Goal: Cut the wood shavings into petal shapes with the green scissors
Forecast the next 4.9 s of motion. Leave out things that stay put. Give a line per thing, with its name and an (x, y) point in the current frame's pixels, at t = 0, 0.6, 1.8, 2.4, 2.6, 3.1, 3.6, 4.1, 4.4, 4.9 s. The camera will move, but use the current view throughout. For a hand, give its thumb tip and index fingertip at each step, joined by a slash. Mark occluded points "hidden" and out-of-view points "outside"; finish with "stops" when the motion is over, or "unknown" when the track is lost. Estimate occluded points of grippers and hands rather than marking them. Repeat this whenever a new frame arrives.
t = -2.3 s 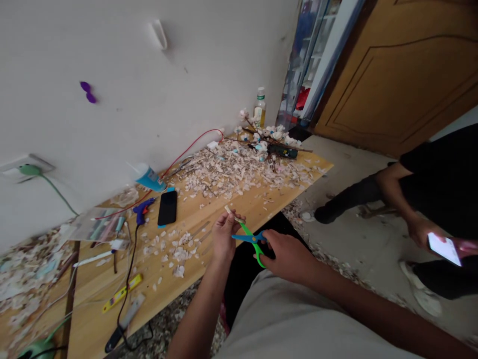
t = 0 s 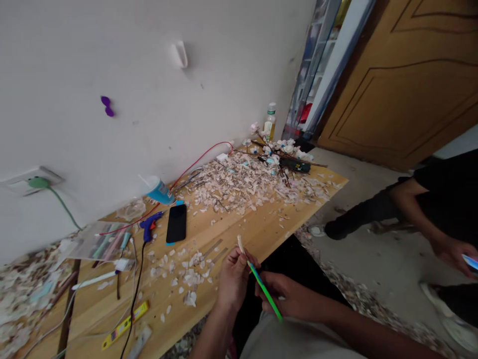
green and blue scissors: (261, 284) (275, 271) (290, 227) (280, 238) (276, 236) (281, 226) (323, 196) (300, 225) (289, 233) (305, 267)
long narrow wood shaving: (241, 245) (249, 247) (265, 219) (256, 222) (256, 216) (238, 218) (237, 225) (231, 229) (237, 224) (247, 223)
left hand: (246, 252)/(248, 258) (245, 245)/(251, 234) (284, 222)/(287, 224) (268, 227)/(264, 224) (266, 222)/(266, 222) (245, 217)/(246, 219) (244, 223)/(244, 227) (236, 229)/(235, 230) (240, 223)/(241, 224) (253, 223)/(251, 228)
right hand: (263, 308)/(259, 295) (283, 285)/(275, 293) (302, 232)/(297, 244) (287, 244)/(282, 254) (279, 237)/(279, 252) (281, 236)/(284, 244) (301, 223)/(294, 212) (309, 230)/(310, 232) (300, 238)/(299, 235) (315, 260)/(304, 257)

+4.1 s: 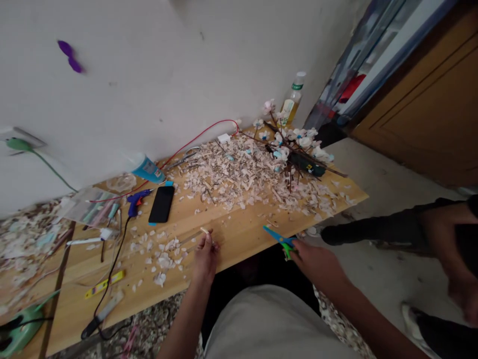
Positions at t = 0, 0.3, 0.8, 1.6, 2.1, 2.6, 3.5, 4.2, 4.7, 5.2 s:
green and blue scissors: (283, 242) (266, 252) (276, 282) (267, 250) (267, 253) (269, 257) (259, 252) (257, 249) (301, 262) (346, 276)
long narrow wood shaving: (205, 232) (212, 230) (221, 233) (243, 236) (249, 242) (254, 248) (239, 241) (237, 235) (228, 225) (233, 232)
left hand: (210, 235)/(212, 233) (214, 231)/(217, 230) (227, 235)/(226, 238) (245, 240)/(248, 246) (256, 250)/(254, 260) (258, 254)/(259, 260) (241, 245)/(242, 256) (236, 239)/(241, 244) (228, 227)/(235, 228) (235, 233)/(241, 230)
right hand: (291, 252)/(292, 253) (276, 261)/(277, 256) (289, 279)/(279, 272) (273, 270)/(278, 264) (270, 268)/(277, 267) (274, 273)/(278, 270) (265, 264)/(268, 267) (257, 262)/(257, 262) unknown

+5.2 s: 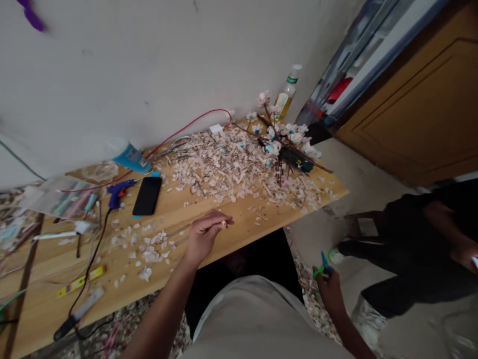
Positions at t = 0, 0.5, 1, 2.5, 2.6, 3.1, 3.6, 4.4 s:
green and blue scissors: (326, 266) (249, 254) (238, 252) (241, 262) (239, 253) (235, 251) (239, 250) (235, 256)
long narrow wood shaving: (223, 224) (216, 231) (215, 235) (230, 253) (225, 241) (223, 236) (227, 234) (222, 232)
left hand: (226, 225)/(231, 222) (215, 236)/(221, 225) (214, 240)/(220, 229) (231, 257)/(236, 241) (226, 245)/(220, 219) (222, 234)/(222, 223) (235, 242)/(237, 235) (220, 226)/(218, 220)
right hand: (315, 266)/(312, 265) (260, 271)/(256, 255) (253, 266)/(251, 253) (251, 275)/(253, 265) (249, 268)/(250, 258) (242, 265)/(245, 254) (247, 262)/(247, 249) (239, 273)/(243, 265)

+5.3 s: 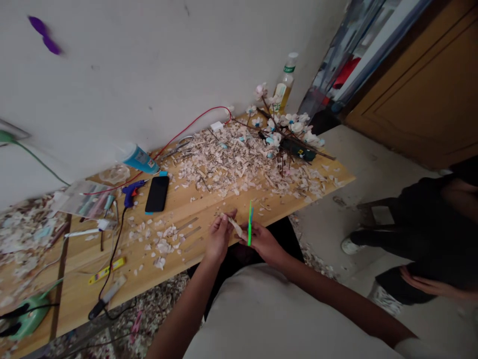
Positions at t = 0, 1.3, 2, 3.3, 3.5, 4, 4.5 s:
green and blue scissors: (250, 223) (423, 239) (261, 223) (350, 210) (279, 228) (255, 232) (252, 229)
long narrow wood shaving: (235, 224) hidden (252, 221) (228, 226) (235, 224) hidden hidden
right hand: (242, 235)/(243, 230) (376, 225)/(386, 228) (261, 228)/(260, 222) (353, 225)/(362, 228) (279, 241)/(281, 236) (262, 246)/(260, 241) (262, 243)/(260, 240)

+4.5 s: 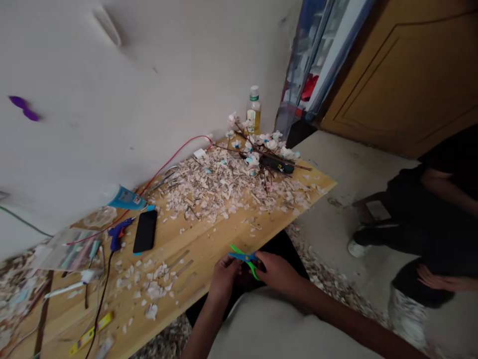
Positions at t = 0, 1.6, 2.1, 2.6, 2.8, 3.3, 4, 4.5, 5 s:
green and blue scissors: (246, 258) (284, 253) (270, 275) (226, 231) stops
left hand: (243, 261)/(244, 263) (216, 310)/(234, 299) unknown
right hand: (258, 274)/(256, 270) (280, 265)/(276, 252) (273, 277)/(262, 271) (234, 232)/(227, 225) (233, 231)/(228, 224) (233, 230)/(228, 223) (234, 230)/(229, 223) stops

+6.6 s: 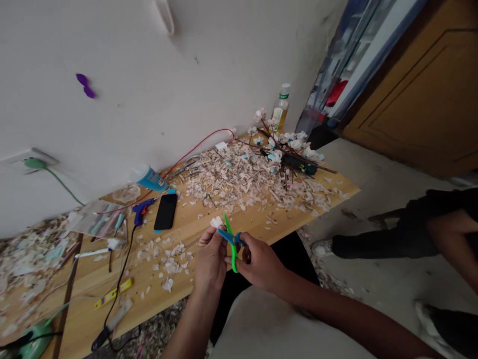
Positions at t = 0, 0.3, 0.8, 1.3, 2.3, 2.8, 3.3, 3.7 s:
green and blue scissors: (234, 241) (235, 239) (238, 237) (239, 238) (242, 238) (243, 237) (245, 237) (246, 240)
broad white wood shaving: (217, 222) (219, 221) (223, 220) (223, 222) (228, 222) (230, 222) stops
left hand: (223, 230)/(219, 230) (224, 229)/(223, 231) (229, 230)/(226, 227) (230, 230)/(225, 229) (233, 231)/(228, 229) (234, 229)/(231, 228) (235, 228)/(234, 228) (238, 229)/(234, 228)
right hand: (232, 260)/(236, 249) (234, 257)/(238, 248) (237, 254)/(241, 250) (240, 253)/(243, 250) (244, 254)/(247, 251) (246, 251)/(249, 250) (247, 250)/(249, 248) (246, 258)/(251, 253)

